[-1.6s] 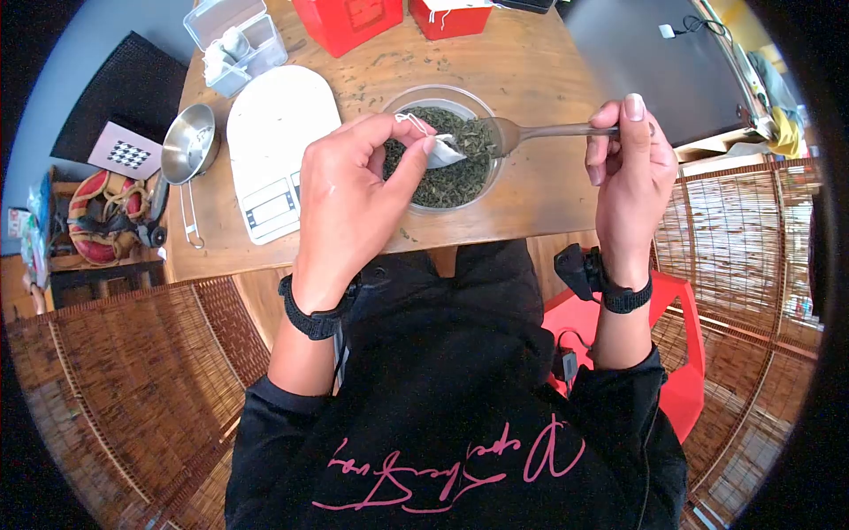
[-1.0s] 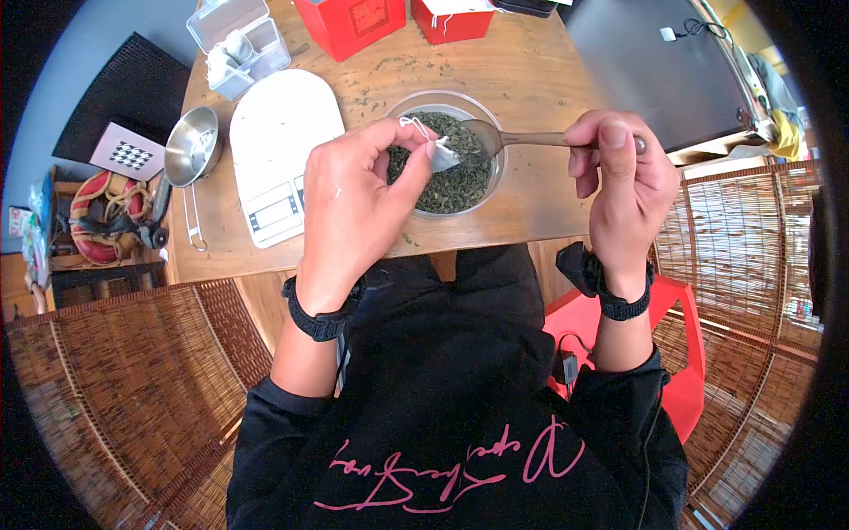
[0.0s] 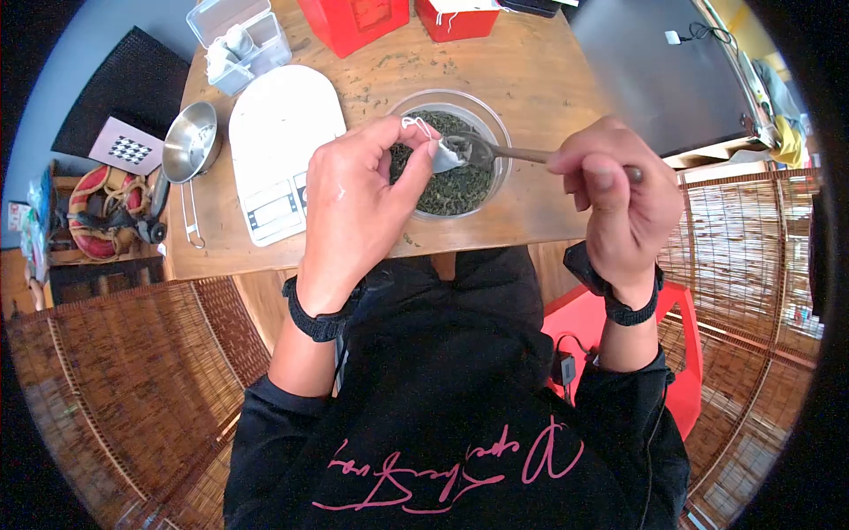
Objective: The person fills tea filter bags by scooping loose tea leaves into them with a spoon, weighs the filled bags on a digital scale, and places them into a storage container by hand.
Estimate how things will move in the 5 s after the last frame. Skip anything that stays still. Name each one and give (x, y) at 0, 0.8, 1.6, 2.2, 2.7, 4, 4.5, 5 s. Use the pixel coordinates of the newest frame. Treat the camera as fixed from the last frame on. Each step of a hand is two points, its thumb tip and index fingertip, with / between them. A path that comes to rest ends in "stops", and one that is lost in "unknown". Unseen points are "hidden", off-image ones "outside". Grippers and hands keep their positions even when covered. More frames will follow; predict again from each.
white drawstring tea filter bag: (446, 158) (450, 154) (451, 153) (448, 154) (449, 155) (432, 145) stops
long gray-brown spoon: (528, 155) (541, 148) (530, 143) (515, 156) (530, 147) (489, 152) (500, 163) (505, 157)
left hand: (423, 148)/(420, 141) (425, 147)/(422, 140) (425, 147)/(422, 140) (427, 147)/(422, 142) (421, 148)/(420, 147) (406, 139)/(405, 132) stops
right hand: (578, 160)/(562, 160) (601, 156)/(585, 159) (574, 155)/(563, 159) (541, 165)/(542, 169) (556, 161)/(558, 160) (496, 138)/(492, 142) (542, 114)/(514, 144) unknown

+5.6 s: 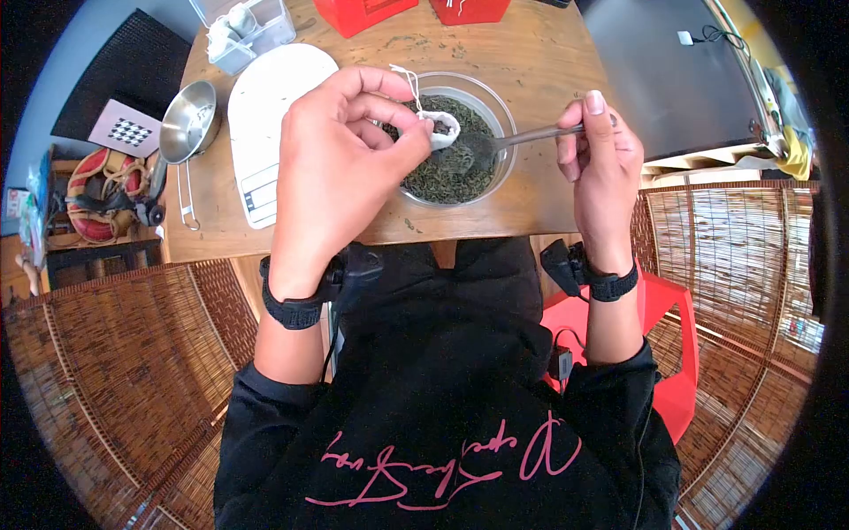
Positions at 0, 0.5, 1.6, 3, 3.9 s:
long gray-brown spoon: (523, 138) (554, 138) (537, 128) (531, 138) (519, 128)
left hand: (422, 125)/(403, 99) (429, 135)/(424, 128) (425, 134)/(420, 123) unknown
right hand: (594, 95)/(556, 120) (635, 99)/(601, 118) (636, 124)/(593, 122) (613, 116)/(581, 113) (598, 102)/(570, 104)

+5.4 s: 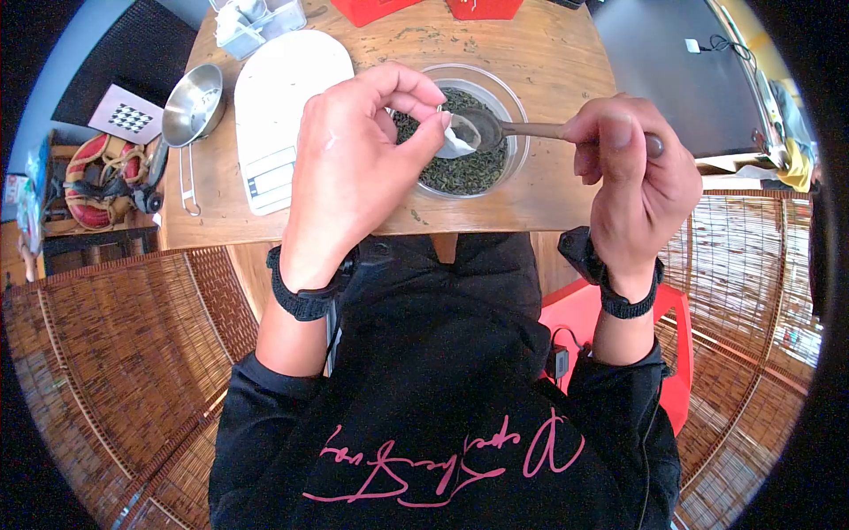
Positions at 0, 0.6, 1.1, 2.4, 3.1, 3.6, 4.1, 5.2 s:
white drawstring tea filter bag: (456, 139) (459, 138) (452, 116) (454, 123) stops
long gray-brown spoon: (537, 130) (537, 129) (525, 126) (559, 122) (559, 97) (528, 103) (548, 102) (541, 99)
left hand: (433, 120)/(428, 105) (437, 122)/(432, 100) (425, 101)/(421, 85) (433, 114)/(426, 92) (436, 107)/(431, 84) (438, 107)/(432, 84) (439, 104)/(437, 88) (437, 111)/(435, 95)
right hand: (593, 109)/(572, 112) (606, 109)/(577, 115) (556, 108)/(545, 119) (660, 104)/(620, 116) (700, 104)/(642, 95) (652, 122)/(592, 104) (620, 114)/(590, 116) (604, 102)/(580, 111)

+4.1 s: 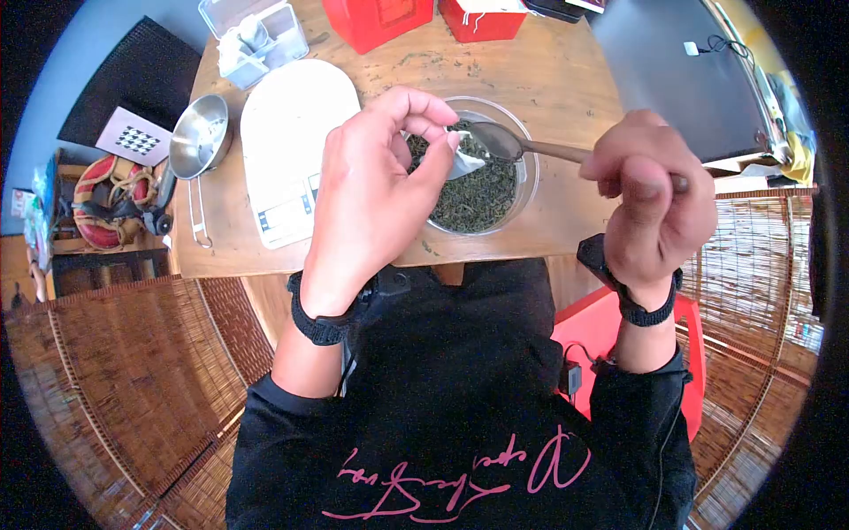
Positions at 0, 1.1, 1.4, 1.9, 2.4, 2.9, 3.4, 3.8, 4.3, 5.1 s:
white drawstring tea filter bag: (467, 156) (462, 157) (461, 157) (455, 157) (455, 158) (457, 156) (452, 149) (482, 148) (559, 223) (553, 304)
long gray-brown spoon: (554, 151) (539, 145) (532, 146) (519, 155) (512, 161) (521, 158) (545, 145) (507, 173) (474, 199) (474, 199)
left hand: (445, 140)/(443, 124) (443, 147)/(441, 130) (441, 149)/(440, 134) (437, 149)/(437, 134) (438, 150)/(438, 135) (439, 151)/(439, 136) (432, 147)/(434, 126) (478, 149)/(478, 125) (494, 214)/(484, 191) (470, 293)/(472, 290)
right hand: (626, 163)/(596, 156) (611, 153)/(585, 152) (598, 157)/(575, 153) (576, 170)/(549, 157) (572, 176)/(547, 163) (602, 172)/(566, 155) (598, 136)/(578, 142) (534, 204)/(547, 149) (556, 264)/(548, 232) (501, 317)/(499, 304)

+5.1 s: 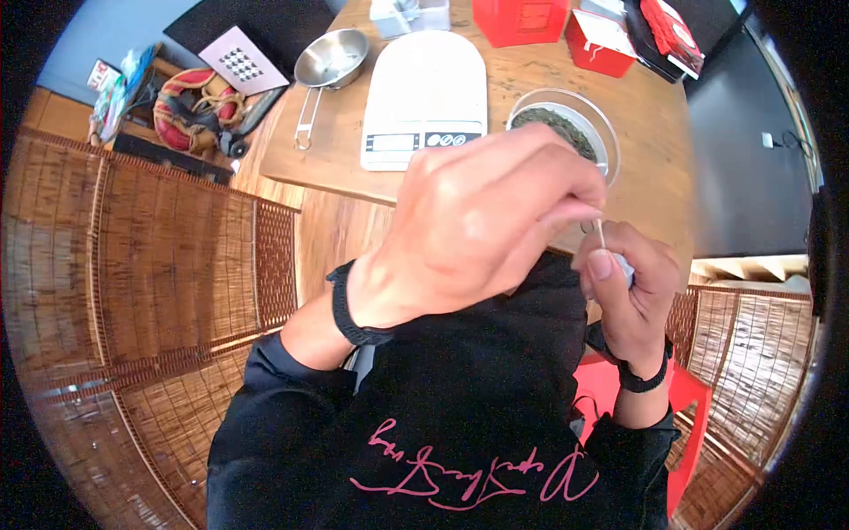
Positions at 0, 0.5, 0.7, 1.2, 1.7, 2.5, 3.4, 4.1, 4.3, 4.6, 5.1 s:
white drawstring tea filter bag: (620, 270) (470, 98) (425, 63) stops
left hand: (572, 200)/(577, 192) outside (431, 73)/(430, 67) (441, 177)/(429, 131) (454, 189)/(432, 138) (454, 189)/(437, 137) (462, 189)/(457, 142) (466, 181)/(459, 140) (463, 183)/(455, 140) (465, 184)/(454, 138) (457, 170)/(446, 129)
right hand: (577, 260)/(576, 253) (675, 235)/(663, 188) (670, 254)/(661, 229) (660, 229)/(644, 223) (660, 200)/(646, 199) stops

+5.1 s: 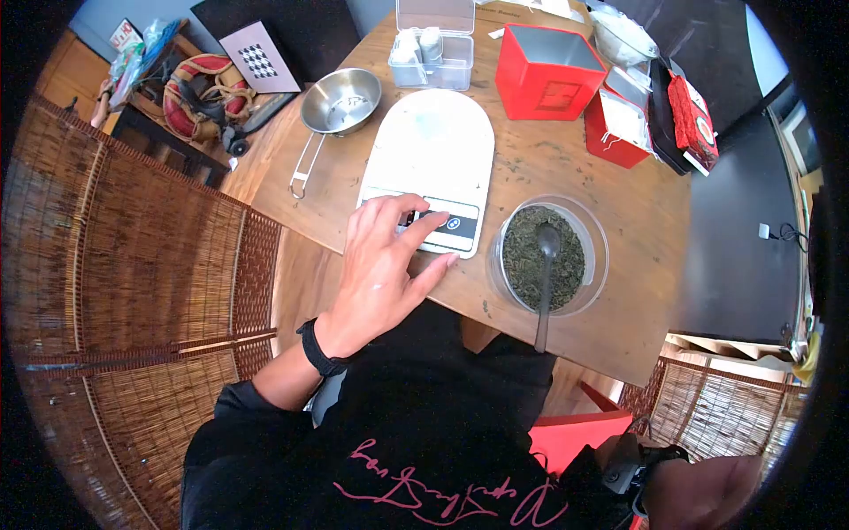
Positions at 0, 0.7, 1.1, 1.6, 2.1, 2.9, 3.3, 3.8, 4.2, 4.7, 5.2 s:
white drawstring tea filter bag: (434, 135) (434, 135) (434, 135) (433, 138) (423, 105) (428, 46) hidden hidden hidden hidden hidden
left hand: (444, 262)/(441, 219) (433, 185)/(416, 170) (439, 168)/(416, 167) (426, 150)/(414, 151) (412, 98)/(400, 103) (424, 33)/(414, 42) (442, 47)/(417, 26) (431, 62)/(412, 28) (430, 63)/(411, 28) (430, 63)/(411, 29) (447, 55)/(410, 15)

